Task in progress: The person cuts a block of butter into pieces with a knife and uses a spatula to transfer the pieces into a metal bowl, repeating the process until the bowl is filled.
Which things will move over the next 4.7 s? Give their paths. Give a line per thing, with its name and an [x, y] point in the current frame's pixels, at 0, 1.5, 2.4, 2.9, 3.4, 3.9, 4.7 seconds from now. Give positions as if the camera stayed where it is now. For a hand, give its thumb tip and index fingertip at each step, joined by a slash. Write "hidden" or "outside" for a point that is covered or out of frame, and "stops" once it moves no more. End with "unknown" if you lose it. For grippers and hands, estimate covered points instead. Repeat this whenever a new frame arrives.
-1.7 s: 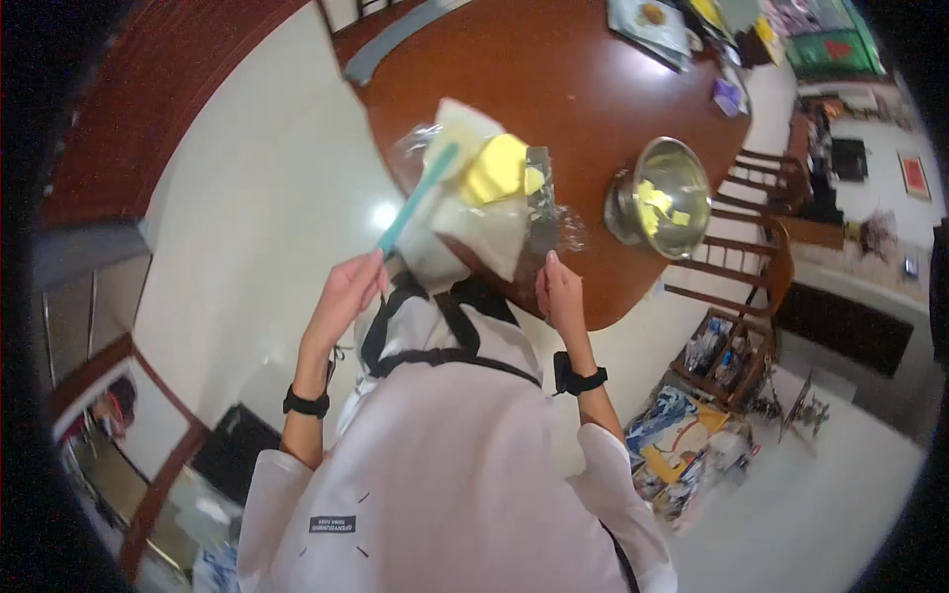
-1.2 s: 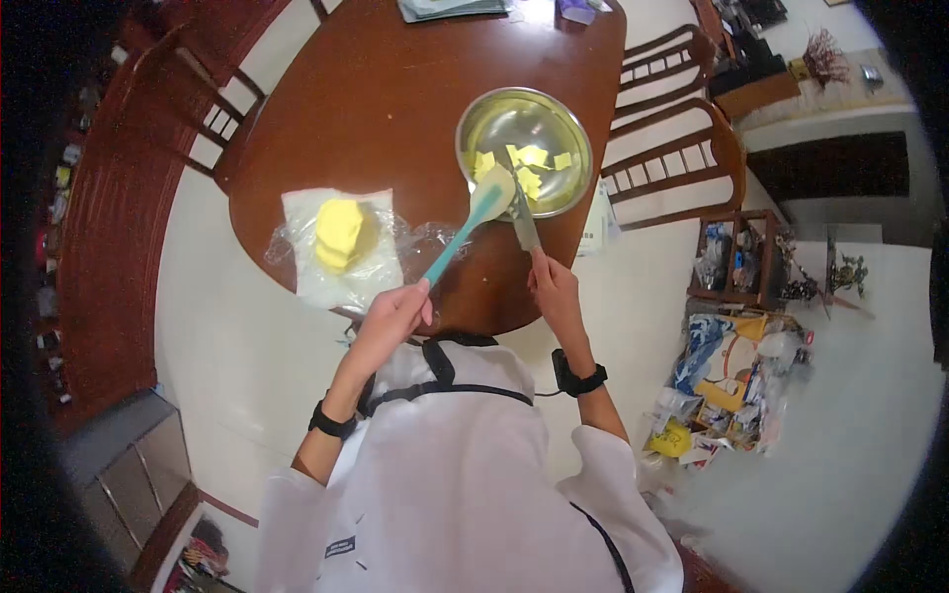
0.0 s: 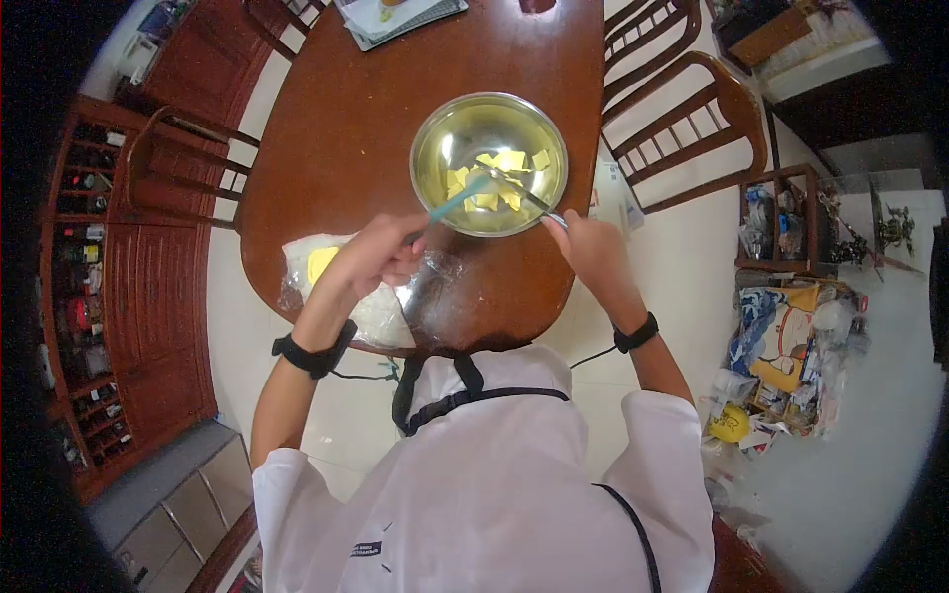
teal-handled silicone spatula: [451, 205] [427, 233] [423, 234] [397, 236] [298, 293] [261, 390] [264, 380]
steel kitchen knife: [537, 202] [517, 207] [530, 183] [508, 171] [379, 213] [345, 301] [346, 296]
left hand: [426, 217]/[408, 247] [410, 273]/[395, 278] [404, 277]/[392, 283] [377, 289]/[377, 303] [298, 355]/[315, 368] [272, 413]/[293, 421] [275, 404]/[293, 413]
right hand: [548, 224]/[572, 232] [552, 224]/[566, 244] [564, 214]/[575, 244] [555, 217]/[563, 228] [445, 261]/[462, 244] [374, 321]/[398, 327] [370, 317]/[393, 331]

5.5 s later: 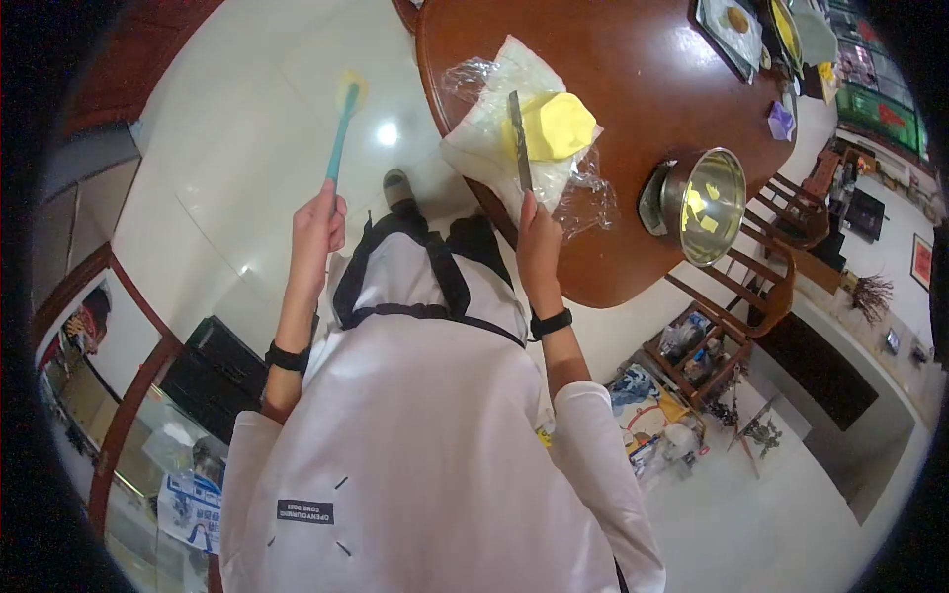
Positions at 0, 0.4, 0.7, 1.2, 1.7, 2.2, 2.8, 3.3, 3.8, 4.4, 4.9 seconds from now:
teal-handled silicone spatula: [340, 136] [332, 139] [353, 138] [652, 221] [726, 265] [723, 262] [732, 267] [738, 267] [735, 257] [720, 246] [707, 218]
steel kitchen knife: [522, 151] [514, 149] [523, 147] [691, 204] [717, 245] [719, 247] [733, 256] [729, 259] [719, 262] [710, 253] [735, 256]
small butter piece: hidden hidden [514, 131] [694, 185] hidden hidden hidden hidden hidden hidden hidden
left hand: [328, 182]/[341, 212] [321, 185]/[333, 216] [335, 189]/[344, 226] [598, 244]/[570, 288] [694, 274]/[671, 306] [691, 272]/[668, 302] [707, 271]/[684, 291] [720, 265]/[698, 288] [720, 247]/[703, 263] [706, 234]/[698, 249] [689, 227]/[668, 217]
right hand: [528, 198]/[528, 217] [519, 198]/[525, 198] [539, 196]/[534, 227] [686, 252]/[659, 276] [712, 276]/[689, 295] [712, 280]/[690, 297] [722, 290]/[706, 296] [722, 290]/[706, 297] [713, 286]/[704, 296] [703, 277]/[698, 290] [719, 293]/[704, 301]

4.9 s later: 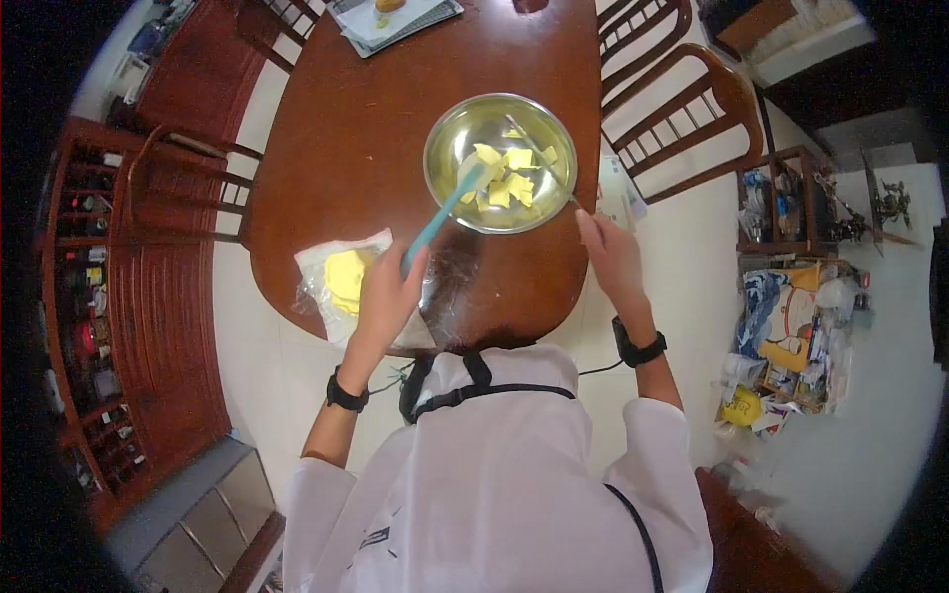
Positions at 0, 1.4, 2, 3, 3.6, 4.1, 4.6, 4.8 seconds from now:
teal-handled silicone spatula: [445, 212] [432, 212] [439, 225] [306, 404] [309, 390] stops
steel kitchen knife: [550, 169] [537, 185] [541, 188] [382, 278] [375, 282] stops
left hand: [424, 251]/[411, 265] [419, 258]/[414, 278] [430, 263]/[425, 284] [321, 418]/[340, 425] [325, 409]/[344, 418] stops
right hand: [577, 220]/[588, 237] [577, 212]/[581, 255] [583, 216]/[583, 260] [415, 298]/[436, 306] [406, 299]/[424, 302] [406, 300]/[423, 300] [401, 305]/[414, 304] [402, 305]/[415, 303]

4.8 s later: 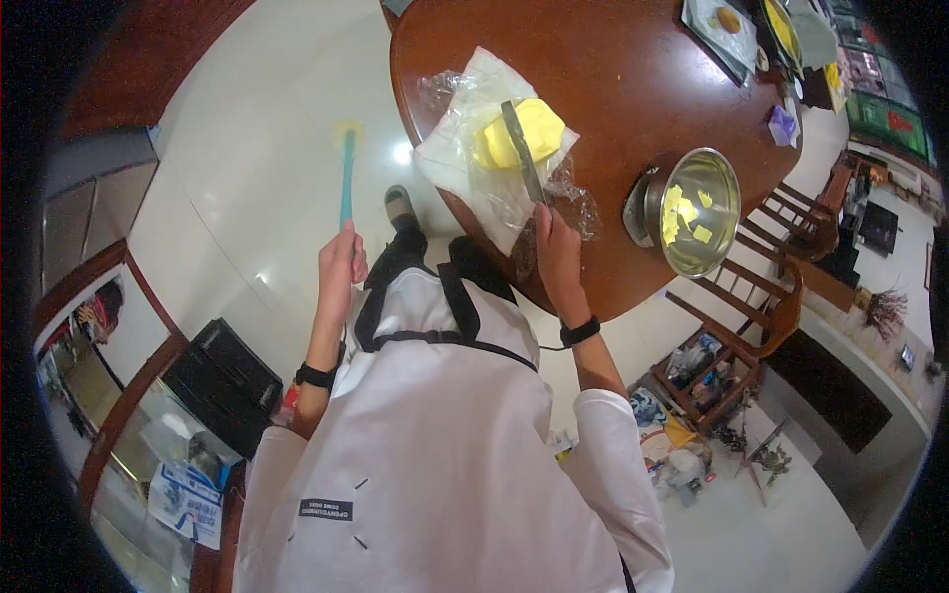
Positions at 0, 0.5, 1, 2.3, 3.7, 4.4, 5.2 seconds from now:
teal-handled silicone spatula: [347, 181] [360, 184] [419, 193] [439, 217] [426, 212] [657, 275] [685, 271]
steel kitchen knife: [526, 162] [525, 160] [523, 159] [520, 160] [562, 172] [686, 231] [693, 248]
left hand: [347, 222]/[358, 251] [360, 226]/[368, 257] [401, 241]/[399, 275] [422, 257]/[415, 291] [408, 273]/[402, 314] [599, 304]/[556, 342] [649, 281]/[610, 308]
right hand: [540, 211]/[539, 216] [541, 207]/[541, 217] [539, 209]/[540, 214] [541, 201]/[543, 221] [589, 217]/[565, 257] [675, 285]/[654, 295] [687, 288]/[680, 295]

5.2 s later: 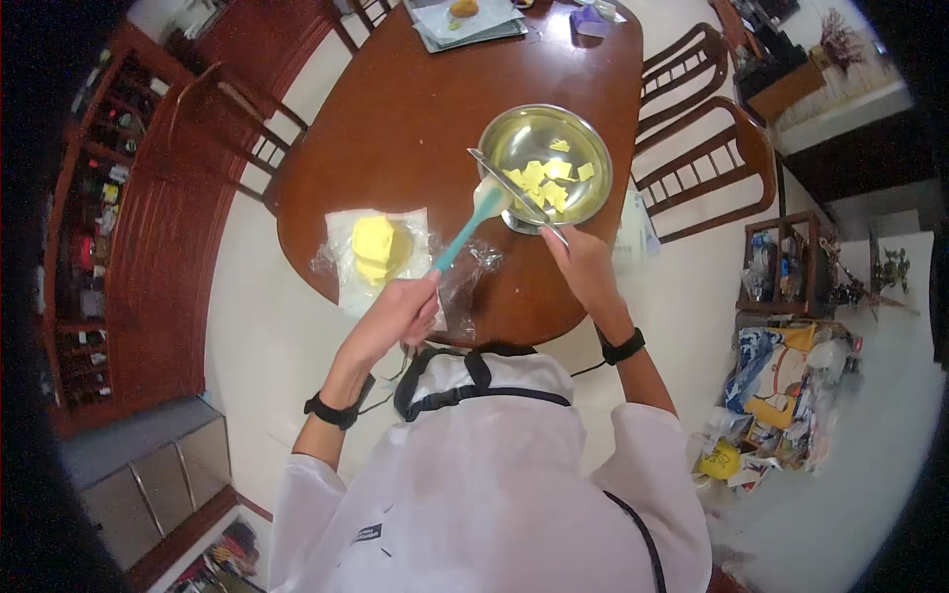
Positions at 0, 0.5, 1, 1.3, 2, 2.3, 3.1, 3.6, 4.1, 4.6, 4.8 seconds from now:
teal-handled silicone spatula: [463, 236] [544, 202] [486, 197] [488, 210] [477, 202] [486, 208] [422, 242] [290, 351] stops
steel kitchen knife: [522, 200] [502, 185] [574, 195] [564, 197] [579, 188] [570, 193] [552, 182] [378, 260] stops
left hand: [435, 272]/[415, 316] [509, 215]/[484, 246] [471, 233]/[451, 244] [476, 245]/[458, 250] [462, 249]/[448, 265] [475, 247]/[462, 261] [405, 284]/[402, 305] [300, 376]/[320, 396] stops
right hand: [550, 233]/[562, 242] [548, 224]/[563, 226] [601, 240]/[611, 251] [587, 230]/[600, 243] [604, 209]/[589, 247] [600, 214]/[585, 253] [573, 222]/[548, 256] [407, 284]/[423, 289] stops

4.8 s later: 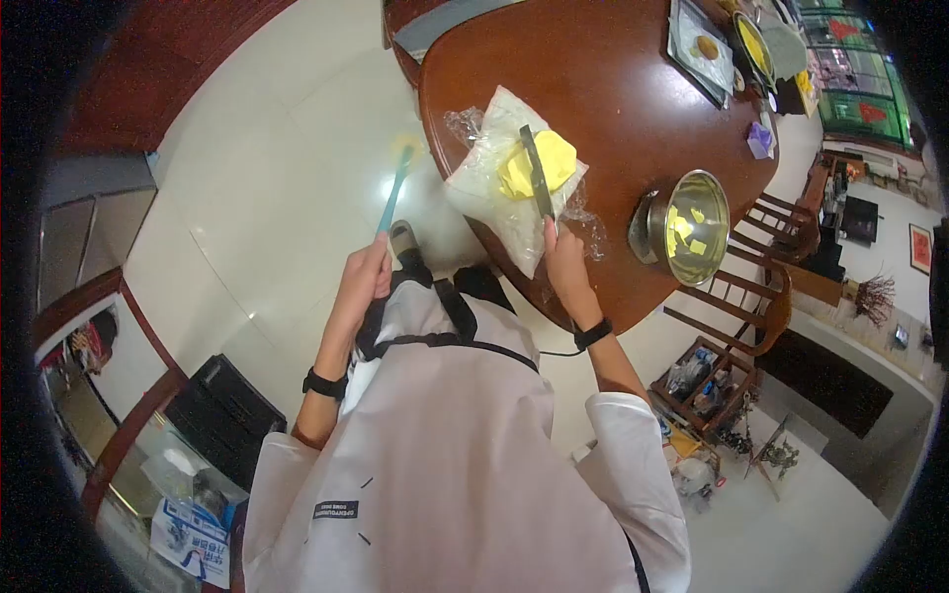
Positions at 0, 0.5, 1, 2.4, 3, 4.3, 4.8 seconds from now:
teal-handled silicone spatula: [393, 194] [411, 201] [462, 220] [705, 290] [711, 277] [709, 254] [672, 255]
steel kitchen knife: [538, 179] [541, 182] [540, 182] [708, 276] [698, 273] [727, 278] [717, 282]
left hand: [382, 234]/[382, 270] [397, 238]/[389, 275] [447, 248]/[428, 275] [673, 311]/[648, 336] [695, 281]/[678, 298] [688, 263]/[666, 284] [641, 268]/[609, 287]
right hand: [547, 221]/[550, 237] [551, 217]/[559, 236] [550, 214]/[560, 238] [696, 308]/[681, 315] [692, 295]/[683, 305] [712, 309]/[692, 317] [698, 312]/[677, 319]

